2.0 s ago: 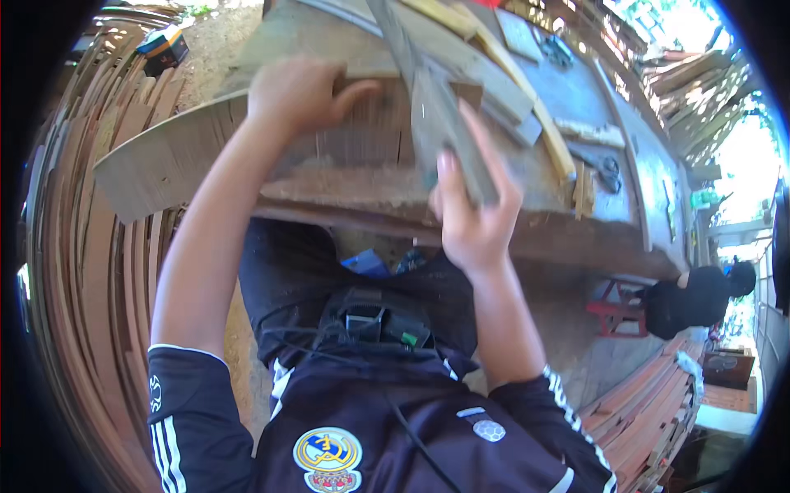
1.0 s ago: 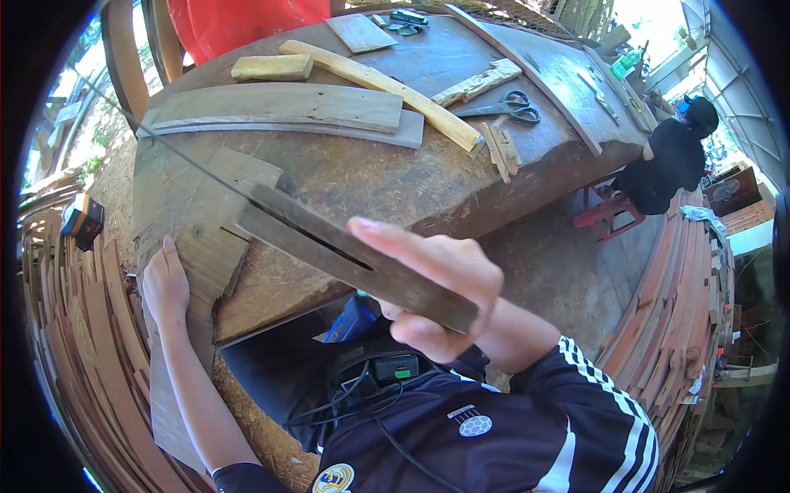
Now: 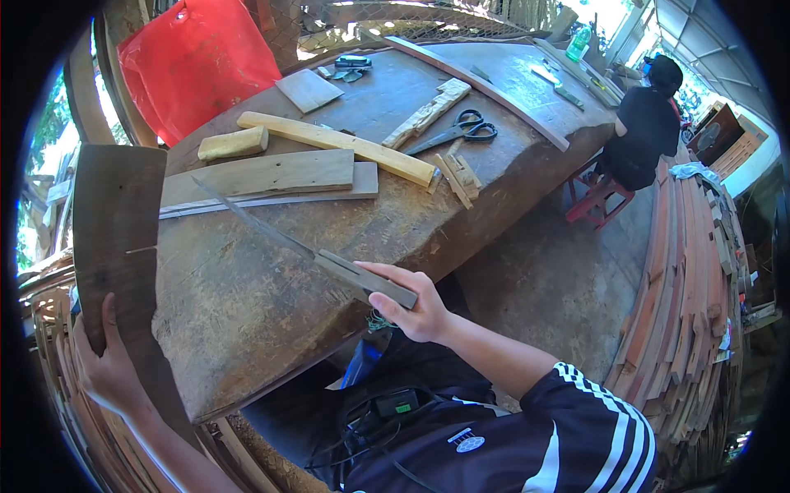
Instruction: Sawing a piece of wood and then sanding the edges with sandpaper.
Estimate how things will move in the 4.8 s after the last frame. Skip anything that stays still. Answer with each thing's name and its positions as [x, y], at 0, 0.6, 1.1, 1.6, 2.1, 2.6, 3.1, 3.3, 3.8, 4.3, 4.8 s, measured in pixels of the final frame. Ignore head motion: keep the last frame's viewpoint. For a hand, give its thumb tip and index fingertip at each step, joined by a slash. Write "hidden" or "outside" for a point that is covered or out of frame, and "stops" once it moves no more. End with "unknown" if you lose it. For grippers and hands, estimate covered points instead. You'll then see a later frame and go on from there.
hand saw with wooden handle: [316, 258] [327, 250] [258, 297] [314, 327] [272, 294] [273, 302] [310, 323] stops
wide wooden plank with saw cuts: [123, 302] [220, 338] [200, 326] [196, 343] [213, 319] [223, 331] [220, 328] [219, 327] [221, 326] stops
left hand: [107, 307]/[82, 314] [246, 351]/[217, 327] [204, 300]/[190, 284] [206, 307]/[187, 297] [231, 326]/[189, 295] [244, 335]/[199, 304] [241, 329]/[197, 302] [237, 329]/[195, 303] [238, 328]/[197, 303] [234, 326]/[197, 303] [232, 326]/[198, 301]
right hand: [370, 299]/[357, 262] [380, 286]/[364, 255] [311, 342]/[294, 290] [378, 376]/[361, 334] [311, 345]/[299, 290] [322, 359]/[302, 307] [374, 374]/[345, 326] stops

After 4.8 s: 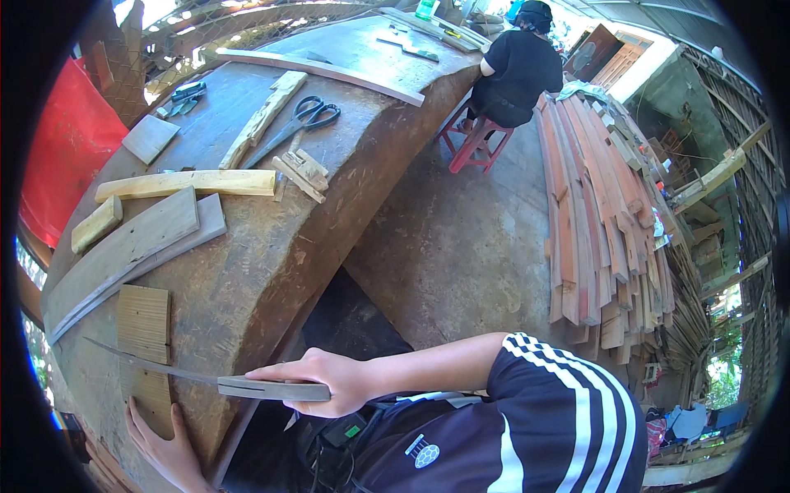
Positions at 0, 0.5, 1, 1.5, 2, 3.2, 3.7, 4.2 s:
hand saw with wooden handle: [212, 380] [211, 382] [210, 384] [203, 375] [205, 389] [171, 379] [195, 377] [199, 352]
wide wooden plank with saw cuts: [153, 409] [153, 414] [143, 412] [139, 401] [139, 393] [152, 407] [153, 434] [160, 453]
left hand: [164, 410]/[126, 399] [166, 412]/[126, 402] [142, 427]/[131, 418] [144, 423]/[148, 434] [154, 415]/[158, 428] [171, 418]/[130, 402] [172, 414]/[131, 398] [168, 408]/[121, 402]
right hand: [294, 405]/[246, 375] [294, 407]/[245, 376] [291, 408]/[242, 376] [283, 404]/[236, 366] [287, 414]/[236, 383] [248, 414]/[200, 374] [267, 389]/[223, 356] [267, 358]/[244, 340]

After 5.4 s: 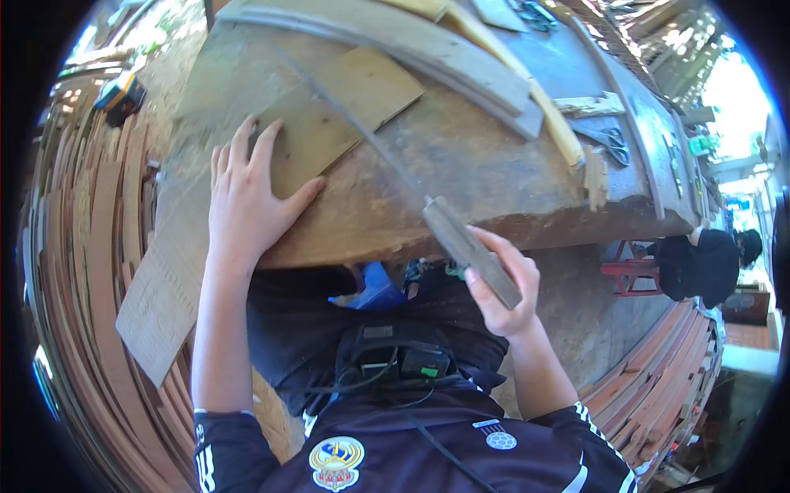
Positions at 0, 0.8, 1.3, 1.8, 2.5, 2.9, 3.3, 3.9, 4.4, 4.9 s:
hand saw with wooden handle: [417, 194] [412, 202] [381, 140] [324, 112] [324, 88] [311, 117] [285, 82] [395, 182] [381, 198] [423, 227]
wide wooden plank with saw cuts: [247, 185] [268, 124] [230, 98] [228, 95] [202, 119] [191, 137] [175, 160] [216, 192] [215, 181] [219, 184]
left hand: [306, 182]/[270, 120] [263, 152]/[274, 80] [215, 117]/[220, 85] [210, 92]/[207, 59] [221, 93]/[206, 66] [265, 91]/[225, 60] [268, 95]/[228, 73] [294, 168]/[272, 138] [305, 159]/[253, 96] [305, 157]/[259, 99]
right hand: [467, 273]/[471, 227] [442, 276]/[444, 231] [394, 252]/[411, 178] [335, 235]/[346, 148] [278, 243]/[330, 96] [370, 222]/[374, 135] [354, 178]/[367, 98] [463, 266]/[460, 210] [440, 286]/[440, 229] [473, 302]/[475, 253]

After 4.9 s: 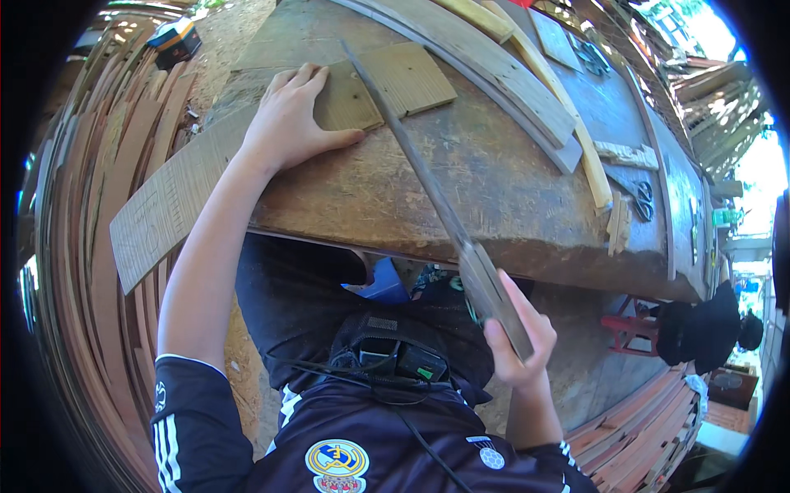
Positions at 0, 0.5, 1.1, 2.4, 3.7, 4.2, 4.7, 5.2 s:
hand saw with wooden handle: [454, 228] [484, 236] [594, 132] [563, 103] [523, 186] [558, 192] [558, 187] [539, 226]
wide wooden plank with saw cuts: [262, 138] [293, 138] [308, 167] [328, 123] [375, 97] [408, 133] [394, 150] [425, 179]
left hand: [353, 134]/[322, 68] [378, 151]/[347, 70] [366, 187]/[346, 98] [390, 147]/[401, 65] [474, 81]/[452, 78] [509, 86]/[487, 89] [520, 102]/[495, 102] [512, 130]/[487, 129]
right hand: [484, 313]/[499, 265] [496, 316]/[517, 269] [583, 172]/[583, 147] [579, 202]/[586, 153] [522, 278]/[541, 236] [576, 272]/[573, 242] [582, 265]/[571, 239] [555, 311]/[551, 285]

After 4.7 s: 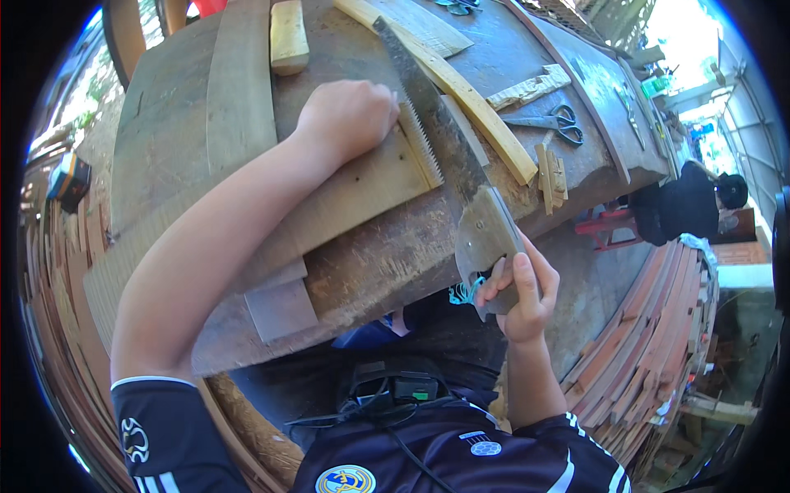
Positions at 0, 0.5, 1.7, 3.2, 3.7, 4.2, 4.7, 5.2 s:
hand saw with wooden handle: [469, 179] [465, 230] [474, 232] [493, 224] [498, 257] [492, 241] [490, 243] [520, 264]
wide wooden plank with saw cuts: [290, 222] [330, 244] [312, 217] [318, 193] [339, 217] [327, 203] [323, 205] [321, 200]
left hand: [391, 100]/[366, 111] [395, 138]/[369, 149] [398, 109]/[373, 122] [400, 89]/[381, 99] [423, 114]/[413, 123] [398, 101]/[387, 113] [395, 97]/[380, 108] [402, 92]/[389, 107]
right hand: [524, 255]/[505, 226] [513, 311]/[501, 281] [503, 324]/[500, 286] [535, 298]/[532, 274] [525, 331]/[527, 304] [523, 315]/[528, 292] [532, 320]/[534, 296] [557, 338]/[555, 312]

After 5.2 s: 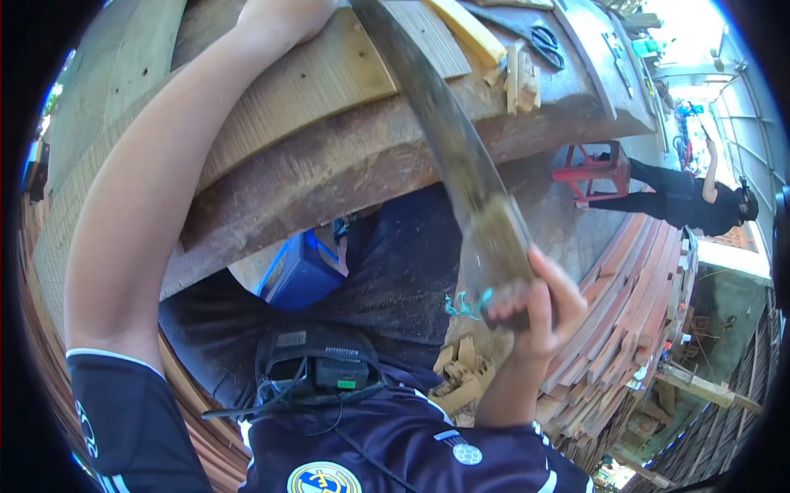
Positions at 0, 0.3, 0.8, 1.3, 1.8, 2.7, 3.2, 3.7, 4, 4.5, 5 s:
hand saw with wooden handle: [469, 173] [466, 170] [419, 94] [452, 145] [426, 105] [460, 168] [427, 104] [460, 164] [432, 113] [451, 118] [464, 189]
wide wooden plank with saw cuts: [235, 117] [258, 119] [257, 105] [242, 116] [239, 111] [243, 98] [240, 97] [241, 114] [235, 110] [247, 96] [248, 102]
left hand: outside/[314, 11] outside/[307, 2] outside outside/[299, 4] outside/[293, 1] outside outside outside outside outside outside
right hand: [523, 276]/[519, 240] [512, 272]/[507, 237] [472, 201]/[470, 162] [516, 233]/[506, 194] [475, 198]/[474, 160] [498, 254]/[495, 217] [476, 190]/[473, 159] [504, 244]/[500, 207] [489, 209]/[485, 173] [491, 201]/[492, 170] [501, 270]/[505, 234]

